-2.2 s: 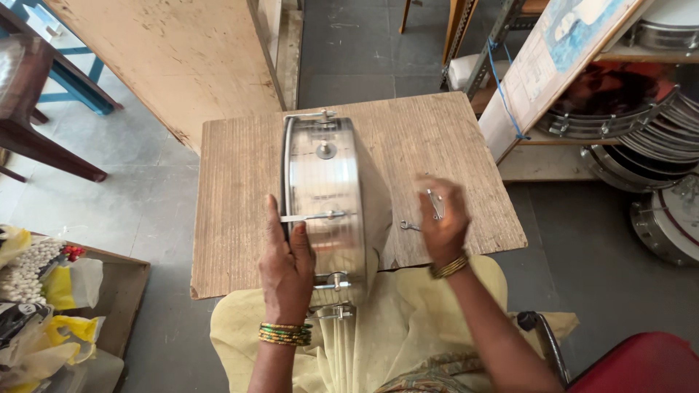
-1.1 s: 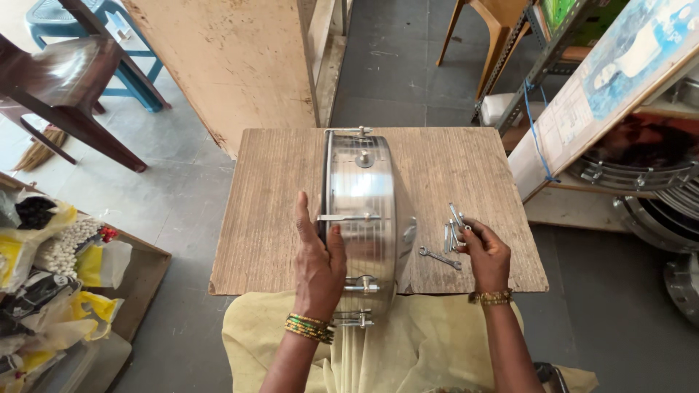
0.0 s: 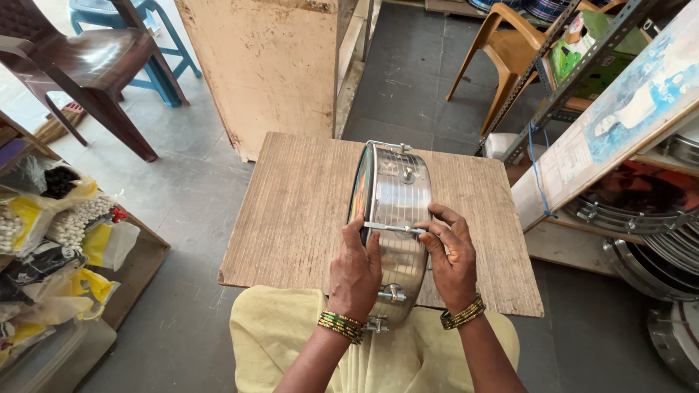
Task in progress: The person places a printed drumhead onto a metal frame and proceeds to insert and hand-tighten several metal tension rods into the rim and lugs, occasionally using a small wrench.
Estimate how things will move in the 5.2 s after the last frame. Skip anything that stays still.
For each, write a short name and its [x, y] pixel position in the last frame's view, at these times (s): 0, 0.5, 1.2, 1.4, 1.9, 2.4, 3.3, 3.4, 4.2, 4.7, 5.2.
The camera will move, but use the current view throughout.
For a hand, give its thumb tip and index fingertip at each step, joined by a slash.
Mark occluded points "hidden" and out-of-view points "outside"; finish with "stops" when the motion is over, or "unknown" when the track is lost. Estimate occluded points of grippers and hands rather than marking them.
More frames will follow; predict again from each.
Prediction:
right hand: [419, 235]/[418, 223] [416, 228]/[418, 223] [413, 233]/[417, 224] [414, 231]/[419, 222] [409, 231]/[416, 224] [402, 238]/[415, 226] [412, 241]/[425, 224] [411, 239]/[420, 230] [414, 240]/[424, 226] [416, 233]/[417, 229] [409, 239]/[415, 231]

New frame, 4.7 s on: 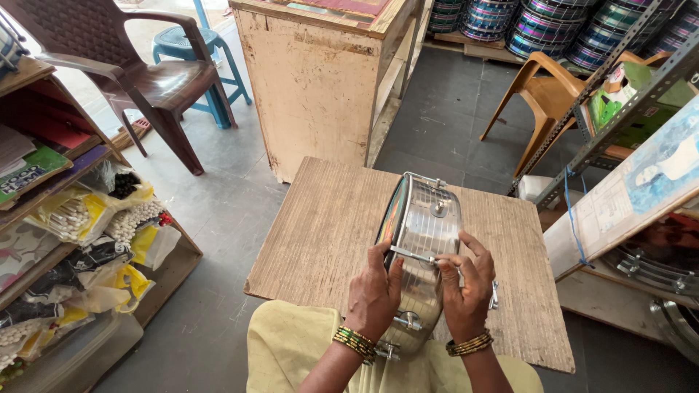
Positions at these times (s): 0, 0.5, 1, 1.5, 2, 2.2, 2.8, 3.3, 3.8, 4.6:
right hand: [440, 260]/[441, 257] [433, 266]/[439, 259] [441, 270]/[447, 258] [442, 264]/[443, 257] [440, 265]/[441, 259] [439, 269]/[443, 261] [433, 270]/[440, 261] [432, 268]/[437, 260] [427, 273]/[438, 261] [430, 266]/[434, 261]

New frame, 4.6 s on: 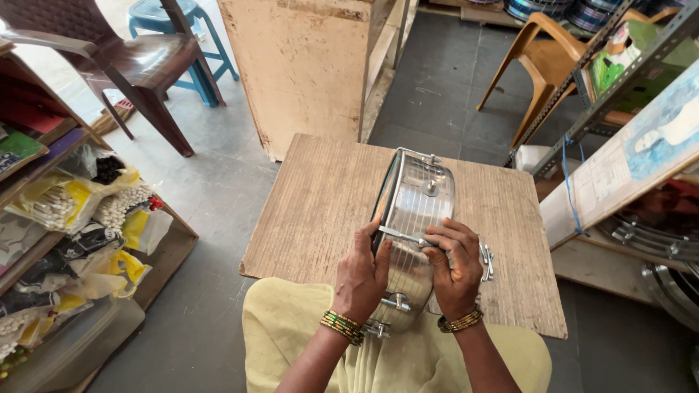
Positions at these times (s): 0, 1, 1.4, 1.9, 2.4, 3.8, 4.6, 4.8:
steel drum with printed drumhead: [413, 237] [413, 234] [411, 234] [411, 226] [415, 225] [411, 228] [391, 247] [390, 248]
hooked metal tension rod: [402, 235] [401, 250] [394, 250] [400, 246] [404, 242] [399, 246] [382, 273] [380, 276]
small metal nut: [425, 242] [420, 254] [416, 254] [418, 248] [420, 246] [414, 251] [395, 278] [393, 280]
hooked metal tension rod: hidden hidden hidden hidden hidden [486, 256] [420, 198] [408, 201]
left hand: [386, 243]/[375, 219] [390, 216]/[384, 191] [385, 209]/[375, 183] [396, 200]/[386, 176] [398, 195]/[391, 169] [390, 198]/[383, 173] [372, 222]/[363, 191] [372, 225]/[362, 192]
right hand: [424, 245]/[428, 239] [417, 258]/[423, 250] [414, 259]/[420, 248] [414, 253]/[422, 243] [418, 253]/[424, 241] [482, 264]/[486, 264] [429, 188]/[432, 171] [410, 189]/[413, 172]

